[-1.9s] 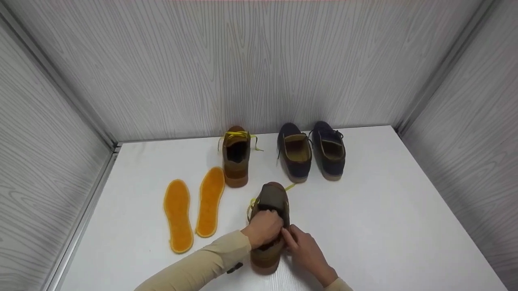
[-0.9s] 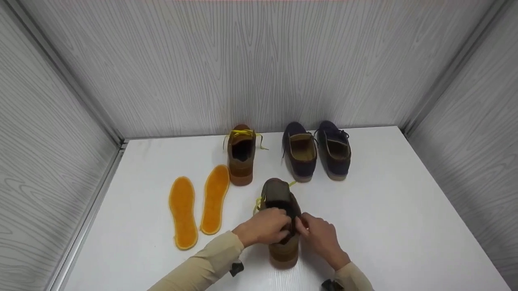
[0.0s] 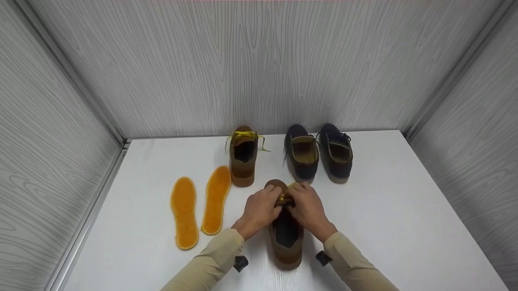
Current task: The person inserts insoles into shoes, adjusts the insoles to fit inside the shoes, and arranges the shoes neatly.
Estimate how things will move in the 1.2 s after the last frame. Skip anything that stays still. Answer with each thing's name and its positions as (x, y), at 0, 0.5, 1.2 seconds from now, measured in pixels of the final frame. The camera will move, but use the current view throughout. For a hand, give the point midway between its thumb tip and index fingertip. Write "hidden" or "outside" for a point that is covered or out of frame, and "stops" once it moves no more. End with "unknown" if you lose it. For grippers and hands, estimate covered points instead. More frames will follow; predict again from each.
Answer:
right hand: (284, 195) (286, 203) (285, 207)

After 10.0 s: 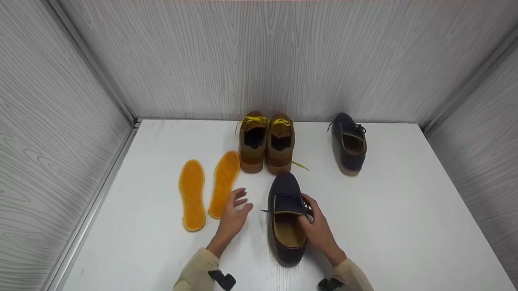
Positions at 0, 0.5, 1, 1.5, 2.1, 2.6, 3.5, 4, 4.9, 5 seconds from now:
navy shoe: (287, 218) (287, 218) (289, 219) (288, 217) (288, 218) (287, 219) (282, 207) stops
left hand: (245, 191) (219, 179) (288, 204) (286, 177) (271, 184) (270, 215) (245, 169) (192, 183) (191, 184) (201, 186)
right hand: (297, 199) (296, 200) (296, 203) (300, 205) (303, 197) (290, 187) (295, 201) stops

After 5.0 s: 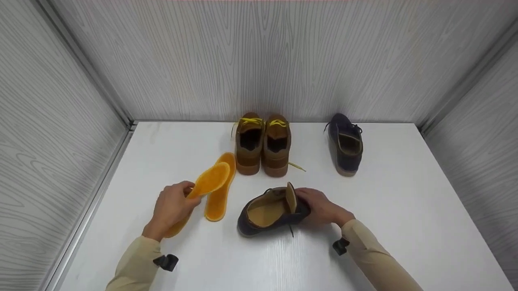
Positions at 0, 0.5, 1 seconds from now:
orange insole: (197, 195) (239, 212) (262, 211)
left hand: (196, 188) (235, 208) (257, 207)

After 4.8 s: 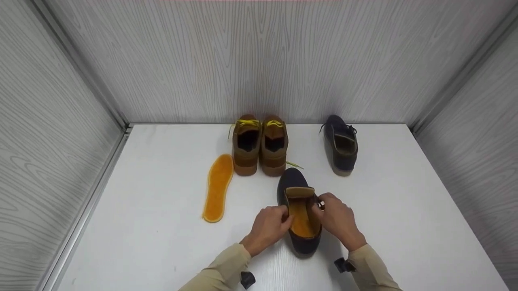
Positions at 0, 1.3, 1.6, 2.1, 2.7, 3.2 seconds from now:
navy shoe: (299, 212) (298, 212) (298, 212) (299, 211) (302, 211) (310, 167)
orange insole: (300, 217) (301, 225) (302, 226) (302, 226) (304, 224) (312, 181)
left hand: (288, 213) (290, 201) (289, 201) (283, 208) (288, 214) (297, 175)
right hand: (312, 197) (304, 201) (304, 200) (308, 197) (313, 211) (322, 174)

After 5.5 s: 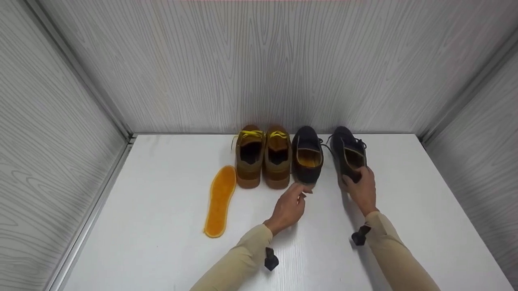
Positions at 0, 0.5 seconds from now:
navy shoe: (349, 158) (359, 174)
left hand: (302, 191) (270, 201)
right hand: (346, 170) (362, 202)

